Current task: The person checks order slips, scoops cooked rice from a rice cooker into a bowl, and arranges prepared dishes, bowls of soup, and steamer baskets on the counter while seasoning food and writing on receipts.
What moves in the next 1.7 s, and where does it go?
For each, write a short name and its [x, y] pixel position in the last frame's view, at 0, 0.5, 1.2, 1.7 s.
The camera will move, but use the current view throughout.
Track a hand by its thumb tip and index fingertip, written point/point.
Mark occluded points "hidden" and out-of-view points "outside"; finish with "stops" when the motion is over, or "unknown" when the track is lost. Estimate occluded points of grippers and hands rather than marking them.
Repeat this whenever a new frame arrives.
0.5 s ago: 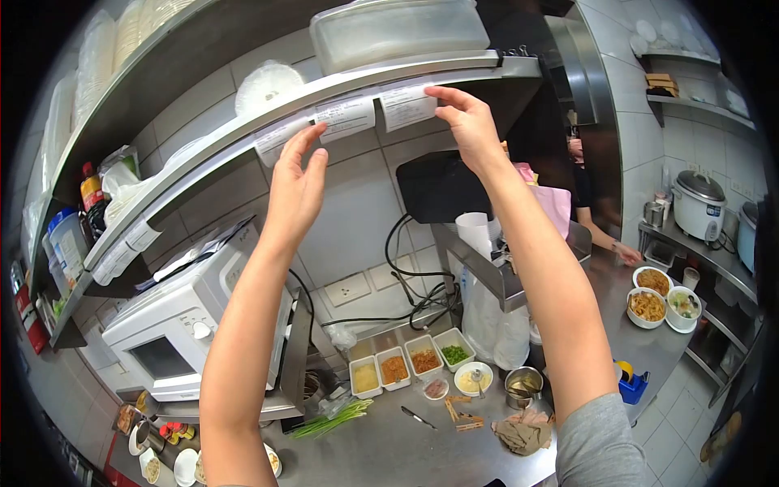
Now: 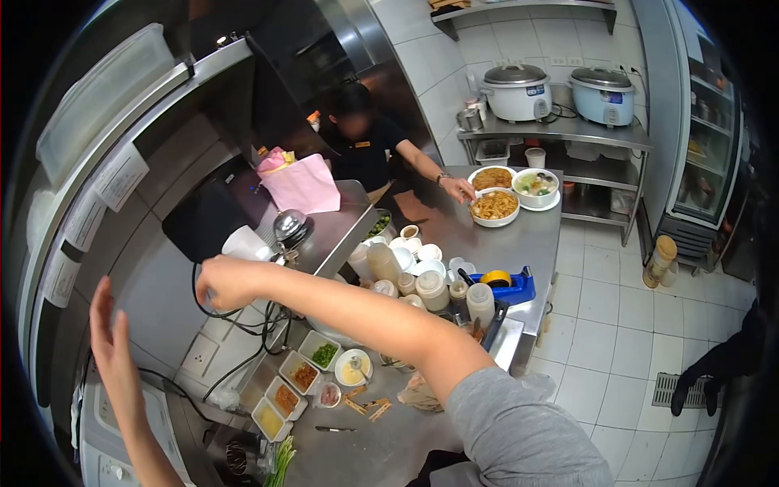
left hand: [119, 314]/[104, 282] [274, 469]/[266, 437] outside/[352, 483] [561, 303]/[562, 291]
right hand: [214, 298]/[201, 296] [260, 227]/[243, 215] [544, 263]/[542, 265] [572, 217]/[573, 219]

